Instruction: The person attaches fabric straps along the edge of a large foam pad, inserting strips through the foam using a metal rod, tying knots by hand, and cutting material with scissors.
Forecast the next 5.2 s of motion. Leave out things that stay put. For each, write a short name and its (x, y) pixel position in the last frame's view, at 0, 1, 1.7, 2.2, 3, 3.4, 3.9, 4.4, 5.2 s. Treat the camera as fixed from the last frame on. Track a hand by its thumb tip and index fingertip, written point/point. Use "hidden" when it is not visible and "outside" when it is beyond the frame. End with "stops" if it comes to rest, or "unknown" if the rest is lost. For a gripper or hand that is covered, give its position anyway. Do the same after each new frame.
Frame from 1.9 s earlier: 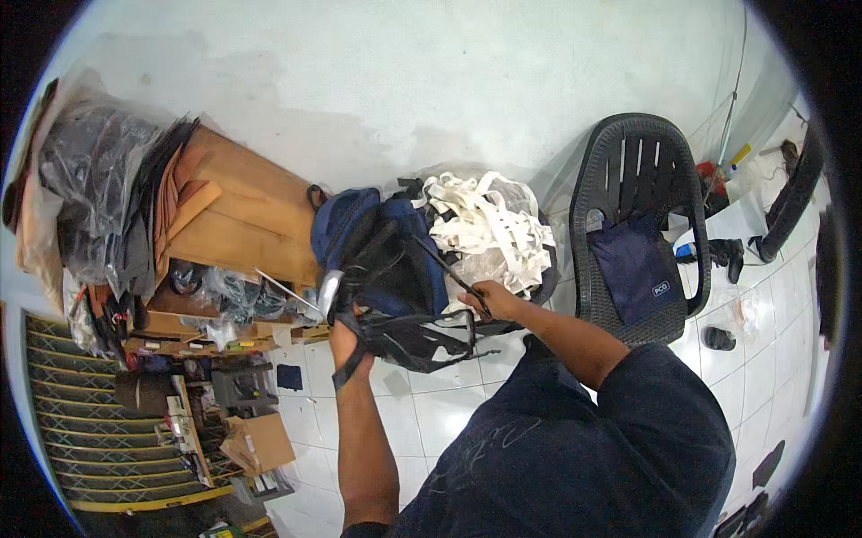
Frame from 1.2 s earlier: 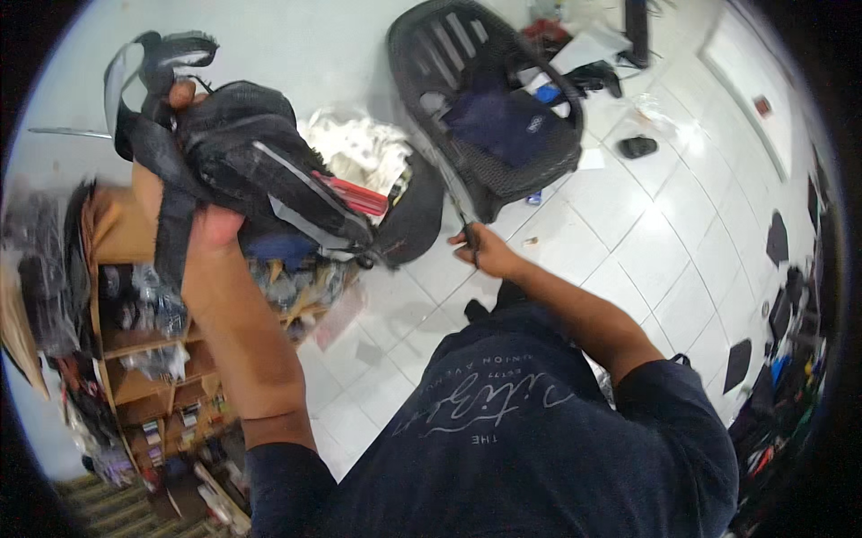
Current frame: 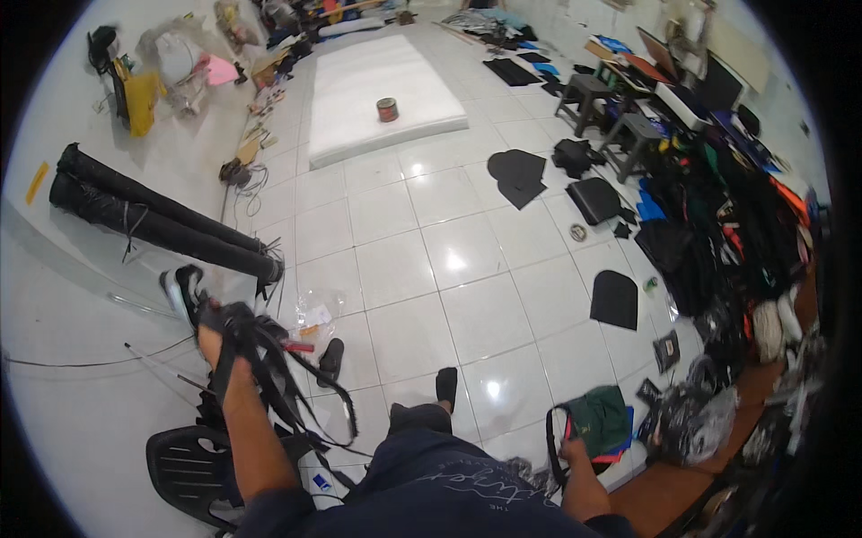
black scissors: (568, 428) (587, 153) (552, 88) (465, 32) (406, 78) (389, 100) (396, 94) stops
metal rod with red handle: (209, 323) (364, 66) (389, 36) (401, 46) (478, 57) (476, 89) (452, 92) (450, 97) (438, 83)
bundle of black and silver fabric straps: (256, 356) (393, 86) (411, 48) (418, 54) (468, 70) (466, 98) (449, 95) stops
left hand: (209, 297)/(212, 303) (363, 58)/(366, 61) (389, 34)/(390, 37) (399, 47)/(400, 50) (471, 60)/(471, 63) (472, 88)/(470, 90) (445, 91)/(444, 93) stops
right hand: (562, 440)/(563, 446) (581, 160)/(584, 166) (556, 94)/(559, 95) (472, 33)/(474, 32) (414, 72)/(410, 74) (396, 94)/(392, 94) (427, 89)/(422, 92) (446, 88)/(440, 94) (457, 84)/(453, 88)

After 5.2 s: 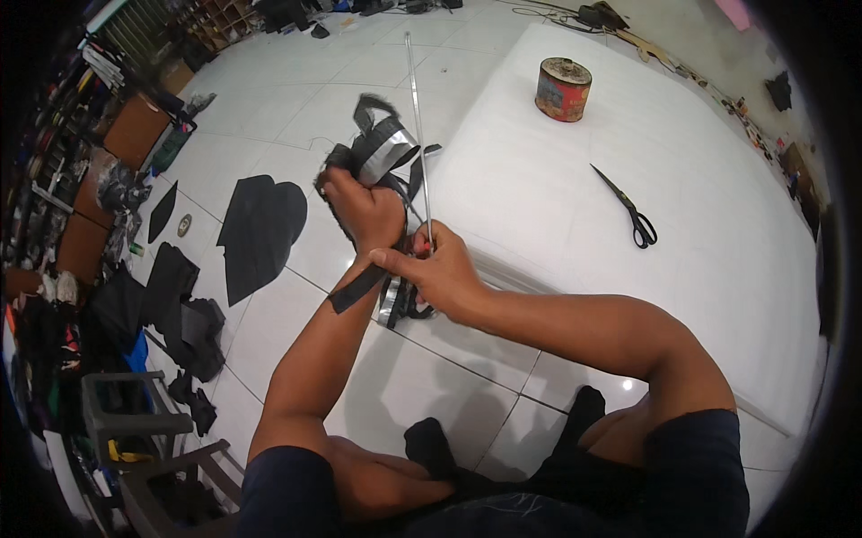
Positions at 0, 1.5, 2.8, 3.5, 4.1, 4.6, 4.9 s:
metal rod with red handle: (422, 155) (518, 120) (469, 154) (596, 238) (577, 220) (538, 208) (525, 219)
bundle of black and silver fabric straps: (384, 188) (363, 285) (374, 297) (356, 310) stops
left hand: (359, 186)/(345, 160) (295, 268)/(293, 265) (493, 242)/(459, 256) (509, 245)/(471, 272) (513, 247)/(471, 274) (502, 241)/(479, 276) (494, 239)/(481, 267)
right hand: (382, 254)/(412, 258) (527, 203)/(550, 192) (506, 219)/(514, 207) (661, 241)/(646, 226) (641, 214)/(623, 205) (573, 181)/(558, 184) (554, 198)/(547, 201)

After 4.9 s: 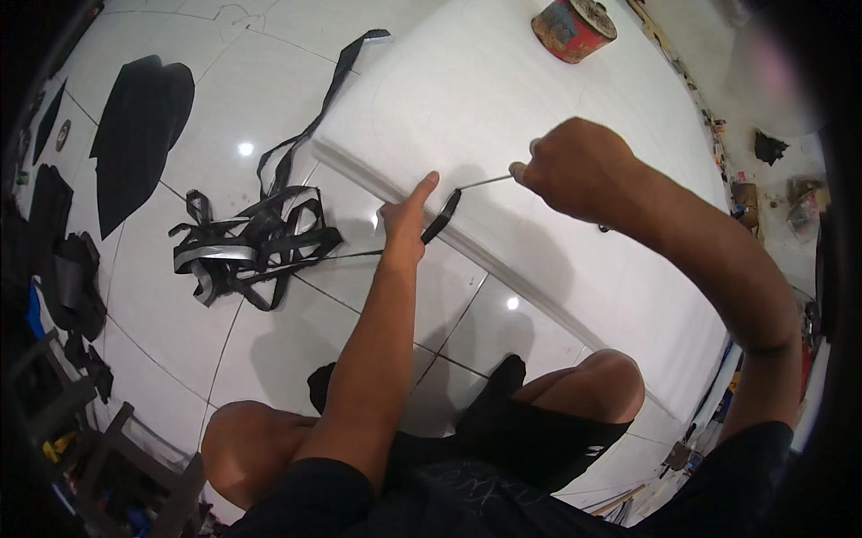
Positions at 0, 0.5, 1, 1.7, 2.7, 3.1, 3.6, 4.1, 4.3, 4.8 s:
metal rod with red handle: (496, 180) (496, 195) (497, 178) (604, 114) (561, 196) stops
bundle of black and silver fabric straps: (253, 246) (254, 247) (261, 239) (268, 244) (277, 243) stops
left hand: (436, 180)/(406, 201) (440, 186)/(409, 176) (450, 177)/(415, 178) (381, 182)/(409, 171) (397, 249)/(390, 254) (429, 216)/(409, 213) (422, 207)/(415, 207) (424, 210)/(418, 206) stops
right hand: (549, 175)/(534, 170) (551, 205)/(537, 189) (543, 178)/(548, 184) (680, 199)/(675, 185) (405, 242)/(397, 251) (406, 270)/(410, 274) (439, 235)/(436, 235) (439, 211)/(434, 208) (436, 205)/(433, 199) (423, 187)/(434, 177)

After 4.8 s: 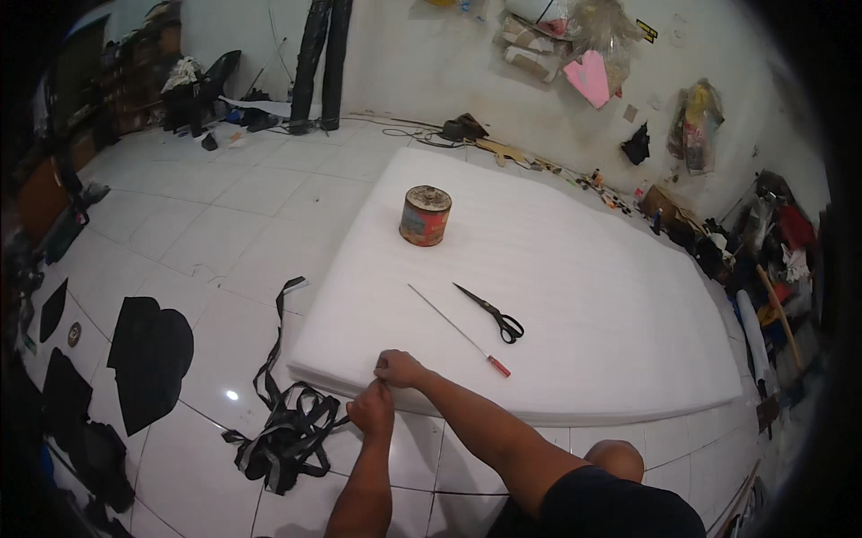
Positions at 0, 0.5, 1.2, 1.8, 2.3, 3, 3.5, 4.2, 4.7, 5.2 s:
black scissors: (493, 313) (493, 313) (493, 313) (493, 313) (493, 313) (493, 313) (493, 313) (493, 305) (477, 322) (432, 413)
bundle of black and silver fabric straps: (285, 437) (285, 434) (284, 438) (282, 441) (287, 436) (282, 434) (287, 436) (297, 433) (299, 427) (305, 432)
left hand: (380, 382)/(377, 383) (382, 375)/(384, 379) (371, 380)/(365, 388) (379, 382)/(376, 381) (374, 382)/(372, 383) (378, 379)/(375, 380) (375, 380)/(373, 382) (372, 395)/(370, 398) (353, 418)/(353, 425) (353, 425)/(351, 431)
right hand: (372, 371)/(378, 363) (390, 379)/(393, 376) (397, 393)/(400, 390) (382, 378)/(382, 377) (382, 385)/(374, 379) (390, 379)/(387, 376) (393, 381)/(391, 377) (471, 327)/(470, 323) (495, 362)/(494, 358) (440, 436)/(454, 442)

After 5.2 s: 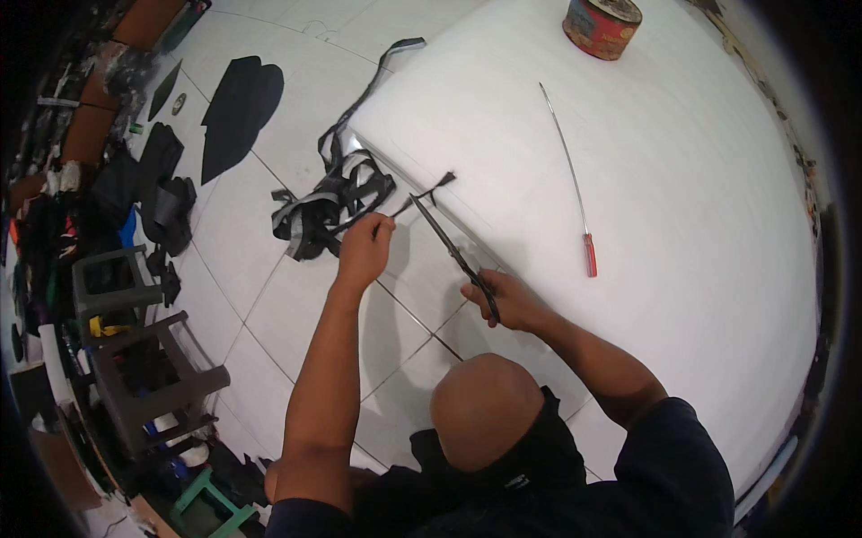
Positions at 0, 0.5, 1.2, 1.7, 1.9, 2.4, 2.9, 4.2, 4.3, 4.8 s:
black scissors: (461, 262) (673, 274) (677, 307) stops
metal rod with red handle: (575, 180) (575, 180) (575, 180) (575, 180) (575, 180) (569, 202) (604, 249) (652, 344) (661, 352) (652, 354)
bundle of black and silver fabric straps: (330, 208) (386, 258) (466, 282) (474, 286) (455, 280) (475, 314) (485, 318) (457, 273) stops
left hand: (387, 220)/(387, 225) (563, 338)/(566, 338) (574, 307)/(555, 299) (575, 299)/(544, 293) (517, 301)/(494, 291) (564, 327)/(562, 308) (575, 320)/(582, 301) (576, 287)/(534, 272) stops
right hand: (465, 290)/(482, 304) (658, 299)/(676, 297) (631, 372)/(658, 351) (619, 375)/(652, 350) (640, 337)/(657, 318) (582, 255)/(591, 243) (586, 336)/(583, 322) (692, 400)/(695, 374) (701, 408)/(700, 389) (701, 403)/(695, 381)

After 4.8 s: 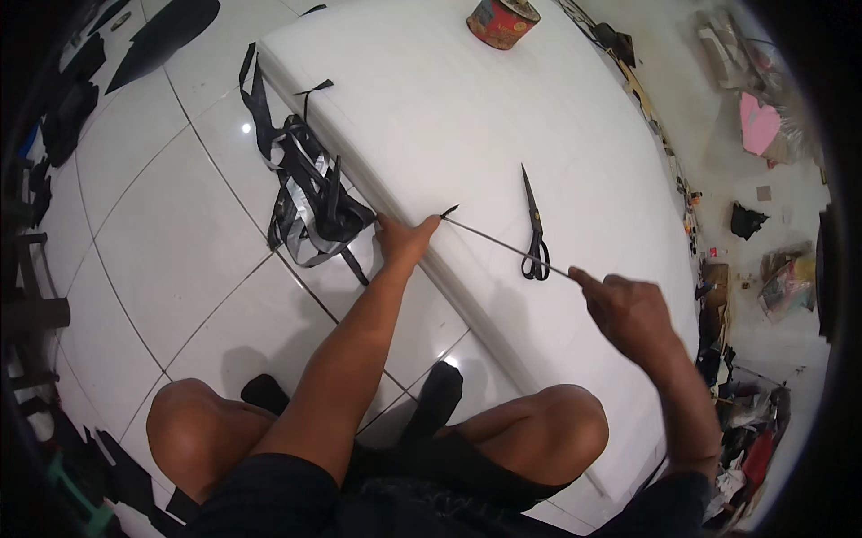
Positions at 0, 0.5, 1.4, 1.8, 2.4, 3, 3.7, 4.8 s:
metal rod with red handle: (523, 254) (484, 209) (515, 199) (574, 195) (542, 228) stops
bundle of black and silver fabric straps: (312, 199) (315, 196) (342, 191) (334, 193) (336, 206) (303, 223) (211, 293) (234, 280)
left hand: (435, 221)/(390, 207) (431, 205)/(406, 211) (434, 203)/(413, 198) (424, 221)/(400, 202) (391, 261)/(381, 260) (285, 227)/(276, 213) (372, 219)/(369, 192) (405, 219)/(402, 215)
right hand: (595, 298)/(581, 271) (531, 207)/(536, 214) (564, 194)/(558, 194) (626, 260)/(623, 251) (391, 265)/(380, 278) (407, 277)/(402, 286) (404, 287)/(405, 278) (415, 229)/(413, 226)

